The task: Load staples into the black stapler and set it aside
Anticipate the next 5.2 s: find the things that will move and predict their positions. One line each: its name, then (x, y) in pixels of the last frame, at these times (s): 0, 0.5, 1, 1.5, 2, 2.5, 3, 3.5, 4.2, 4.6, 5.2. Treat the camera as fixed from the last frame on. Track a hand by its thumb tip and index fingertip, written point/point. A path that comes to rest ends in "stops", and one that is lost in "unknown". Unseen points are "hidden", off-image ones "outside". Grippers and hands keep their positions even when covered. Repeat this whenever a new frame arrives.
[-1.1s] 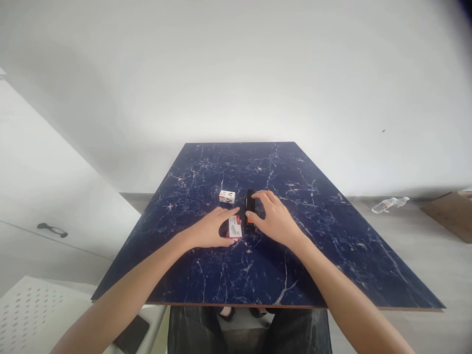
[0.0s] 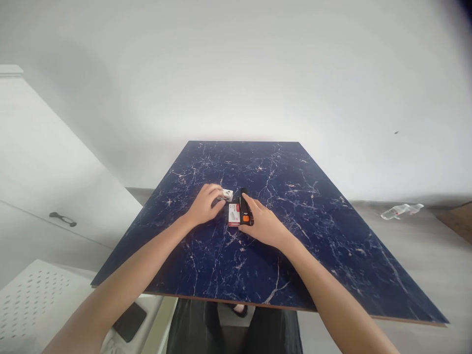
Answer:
black stapler with orange button: (245, 207) (246, 206) (245, 205) (245, 205) (251, 205) (344, 188) stops
red and white staple box: (234, 214) (234, 214) (234, 214) (234, 214) (242, 211) (330, 193) (331, 199) stops
small white printed box: (226, 195) (232, 201) (232, 200) (235, 198) (242, 196) (328, 185) (321, 187) stops
left hand: (226, 203)/(229, 198) (225, 207)/(232, 194) (229, 205)/(233, 194) (229, 203)/(237, 197) (241, 227)/(242, 188) (337, 212)/(328, 177) (244, 189)/(243, 181) (239, 209)/(249, 202) stops
right hand: (243, 225)/(243, 192) (243, 225)/(243, 192) (243, 224)/(242, 192) (239, 224)/(242, 191) (249, 220)/(248, 190) (336, 195)/(350, 185) (277, 191)/(286, 172) (225, 204)/(221, 195) stops

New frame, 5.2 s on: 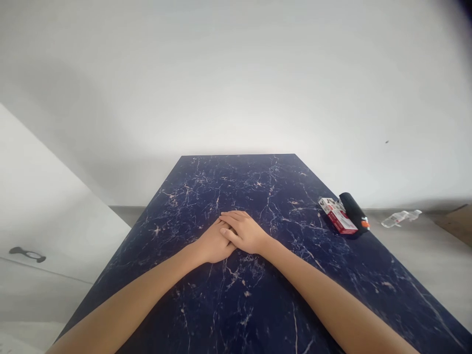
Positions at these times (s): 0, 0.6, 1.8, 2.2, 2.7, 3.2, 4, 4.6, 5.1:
black stapler with orange button: (354, 211) (354, 211) (219, 203) (177, 212) (180, 211) stops
red and white staple box: hidden hidden hidden (130, 243) (145, 228) stops
red and white staple box: (343, 221) (343, 221) (213, 223) (167, 230) (167, 227) hidden hidden hidden hidden
small white printed box: (329, 206) (329, 206) (207, 205) (162, 210) (165, 200) stops
left hand: (241, 238)/(254, 226) (242, 238)/(255, 224) (194, 212)/(199, 204) (169, 206)/(174, 204) (178, 225)/(180, 201) (172, 220)/(183, 205) (175, 215)/(180, 202) (177, 214)/(179, 202) (181, 226)/(179, 220)
right hand: (223, 230)/(218, 218) (223, 231)/(217, 219) (218, 209)/(224, 194) (182, 198)/(185, 193) (194, 200)/(188, 201) (205, 196)/(198, 196) (223, 189)/(216, 187) (197, 209)/(193, 201) (194, 206)/(193, 201)

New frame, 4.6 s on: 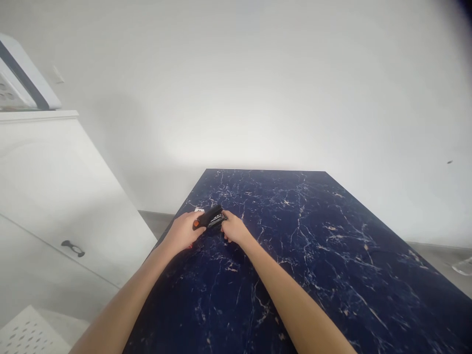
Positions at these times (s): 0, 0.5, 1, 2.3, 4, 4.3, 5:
red and white staple box: hidden hidden (194, 224) (216, 224) stops
left hand: (203, 226)/(206, 214) (208, 239)/(205, 233) (202, 230)/(206, 211) (202, 217)/(203, 205) (302, 325)/(311, 297) (272, 325)/(280, 288) (278, 327)/(293, 295)
right hand: (223, 223)/(219, 214) (221, 220)/(219, 214) (207, 228)/(217, 206) (229, 218)/(223, 212) (228, 335)/(213, 301) stops

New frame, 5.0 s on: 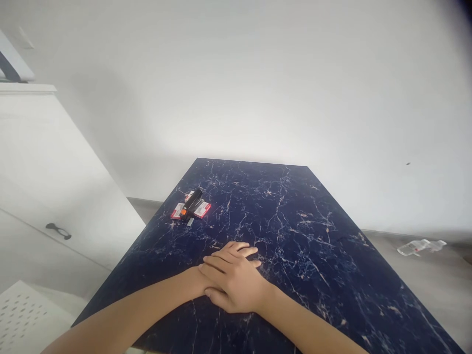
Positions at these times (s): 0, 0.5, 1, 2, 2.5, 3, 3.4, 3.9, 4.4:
black stapler with orange button: (191, 205) (191, 205) (191, 205) (239, 239) (241, 231) stops
small white printed box: (190, 196) (190, 196) (185, 198) (234, 228) (233, 222) stops
silver strip of staples: (190, 222) (190, 222) (190, 222) (190, 222) (190, 222) (222, 265) (221, 284) hidden hidden
left hand: (249, 288)/(263, 264) (249, 281)/(260, 267) (182, 196)/(183, 191) (226, 243)/(232, 218) (229, 238)/(234, 219) (223, 267)/(221, 263) (224, 261)/(223, 261) (228, 285)/(234, 288) (235, 248)/(238, 254)
right hand: (206, 292)/(197, 268) (206, 293)/(197, 269) (227, 248)/(222, 232) (252, 246)/(246, 237) (265, 236)/(263, 236) (275, 231)/(273, 232) (271, 224)/(264, 220) (258, 237)/(249, 233) (242, 262)/(231, 261)

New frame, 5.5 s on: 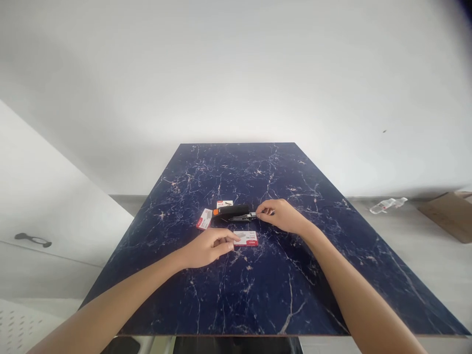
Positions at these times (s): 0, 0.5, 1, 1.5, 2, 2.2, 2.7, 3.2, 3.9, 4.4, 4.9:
red and white staple box: (246, 238) (246, 238) (246, 238) (246, 238) (246, 238) (246, 238) (246, 238) (246, 238) (240, 240) (227, 252) (227, 252)
silver strip of staples: (254, 213) (253, 214) (249, 219) (232, 235) (243, 216) (256, 207) (253, 214) hidden hidden hidden hidden
left hand: (235, 244)/(241, 242) (236, 245)/(241, 244) (230, 242)/(238, 229) (230, 239)/(234, 228) (223, 230)/(228, 218) (219, 225)/(224, 215) (219, 225)/(225, 217) (218, 225)/(225, 215) (218, 221)/(222, 205) (222, 221)/(225, 203) (238, 231)/(237, 209)
right hand: (261, 213)/(257, 216) (258, 214)/(257, 215) (254, 215)/(250, 217) (237, 231)/(234, 234) (250, 218)/(248, 218) (263, 208)/(260, 207) (261, 214)/(255, 215) (259, 212)/(257, 212) (246, 229)/(251, 230) (235, 235)/(234, 238) (250, 217)/(248, 208)

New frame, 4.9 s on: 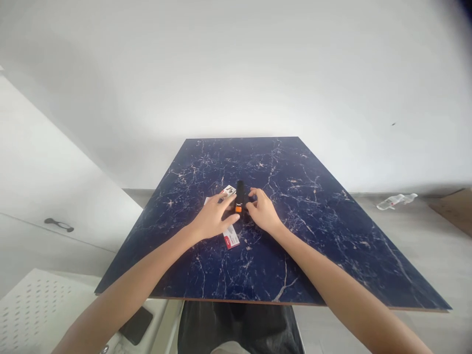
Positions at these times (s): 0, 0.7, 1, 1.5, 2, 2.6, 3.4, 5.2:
black stapler with orange button: (240, 200) (241, 195) (243, 198) (241, 198) (242, 198) (243, 198) (244, 199) (329, 184)
red and white staple box: (208, 201) (208, 201) (208, 201) (208, 201) (222, 198) (233, 209) (234, 210) (318, 191)
red and white staple box: (231, 237) (233, 232) (227, 212) (232, 213) (234, 215) (234, 215) (236, 218) (317, 198)
small white printed box: (229, 192) (227, 190) (227, 190) (227, 190) (227, 190) (227, 190) (235, 194) (308, 179)
left hand: (238, 215)/(237, 196) (232, 243)/(230, 227) (227, 223)/(232, 212) (231, 221)/(237, 208) (226, 212)/(225, 198) (234, 218)/(237, 195) (232, 226)/(232, 187) (244, 200)/(247, 198)
right hand: (250, 204)/(248, 196) (241, 209)/(246, 201) (243, 213)/(250, 203) (241, 215)/(249, 206) stops

